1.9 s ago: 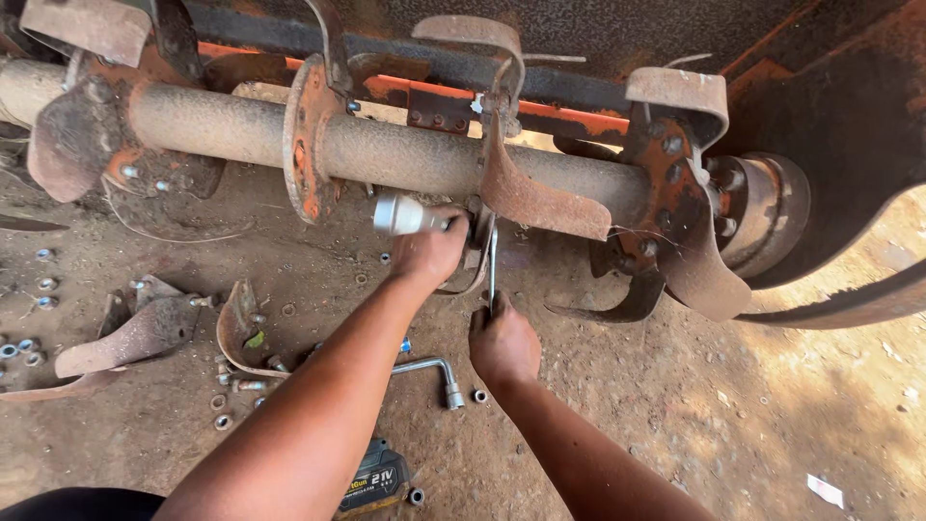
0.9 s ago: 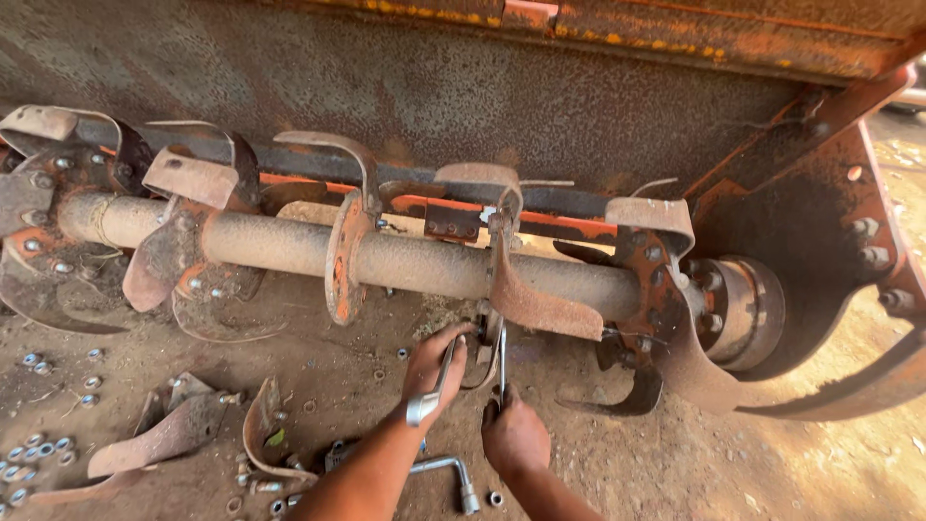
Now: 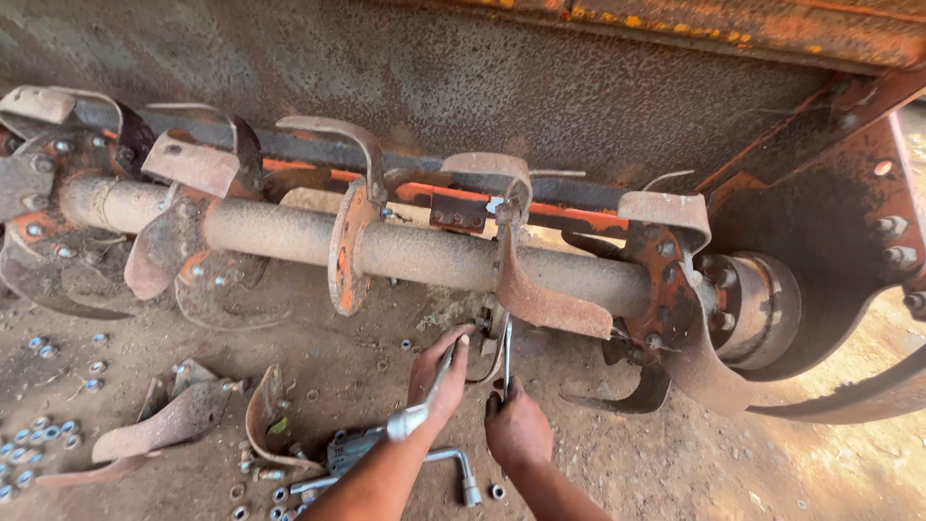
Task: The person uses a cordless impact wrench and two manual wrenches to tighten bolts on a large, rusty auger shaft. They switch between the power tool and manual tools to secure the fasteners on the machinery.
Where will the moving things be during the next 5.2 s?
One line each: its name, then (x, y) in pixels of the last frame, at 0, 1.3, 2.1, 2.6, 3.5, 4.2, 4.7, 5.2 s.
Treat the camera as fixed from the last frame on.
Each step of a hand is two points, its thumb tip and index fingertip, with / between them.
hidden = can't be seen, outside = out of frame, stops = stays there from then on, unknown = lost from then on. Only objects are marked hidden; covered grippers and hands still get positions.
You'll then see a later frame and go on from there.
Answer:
long silver offset ring wrench: (437, 379) (476, 250) (442, 369) (452, 377) (455, 254) (434, 351) (446, 376) (453, 251)
left hand: (464, 338)/(469, 326) (480, 288)/(475, 299) (465, 336)/(473, 321) (470, 338)/(472, 314) (475, 293)/(473, 302) (464, 328)/(470, 311) (475, 338)/(480, 318) (484, 304)/(482, 316)

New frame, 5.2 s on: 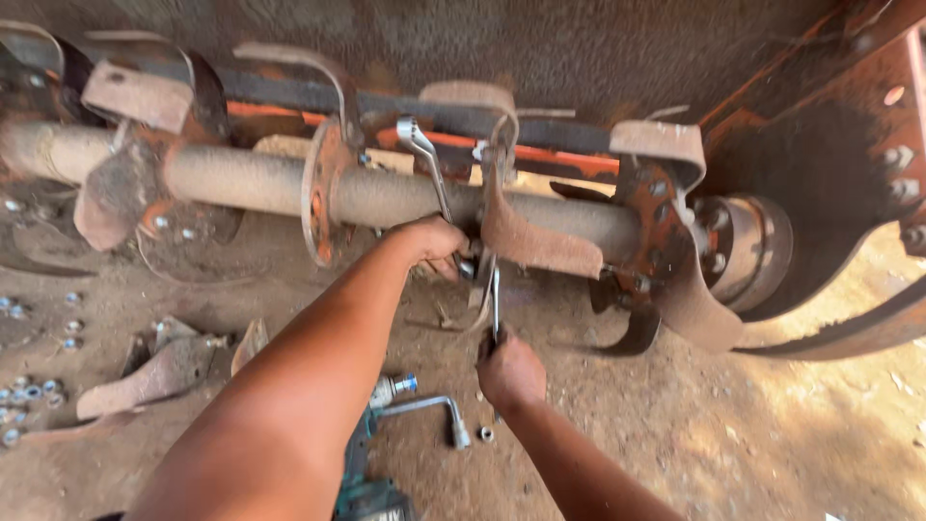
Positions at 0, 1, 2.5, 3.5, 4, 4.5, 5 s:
long silver offset ring wrench: (440, 195) (420, 283) (448, 184) (330, 266) (433, 336) (436, 340) (443, 328)
left hand: (473, 251)/(471, 263) (449, 284)/(451, 284) (456, 228)/(454, 232) (420, 251)/(428, 274) (455, 281)/(453, 265) (457, 285)/(450, 282) (463, 274)/(457, 283)

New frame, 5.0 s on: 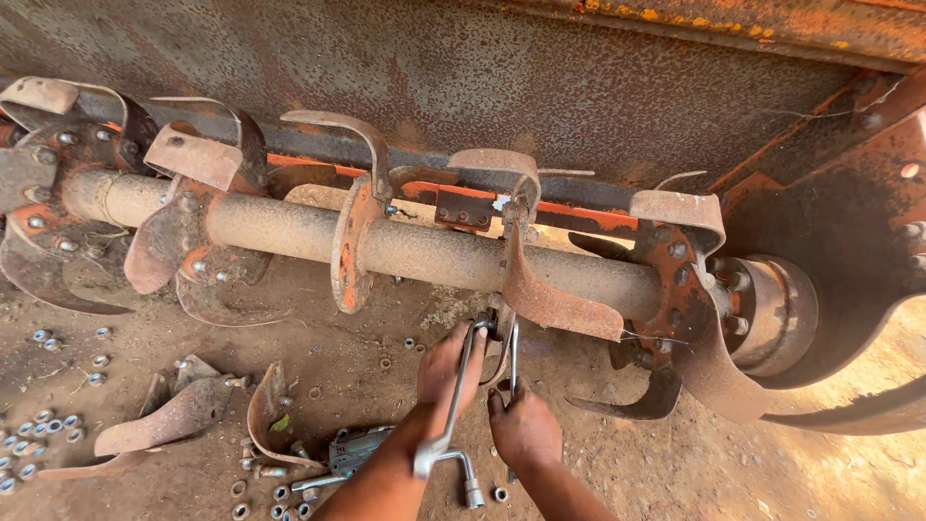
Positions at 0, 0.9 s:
long silver offset ring wrench: (459, 386) (443, 229)
left hand: (481, 332)/(475, 340) (463, 287)/(452, 304)

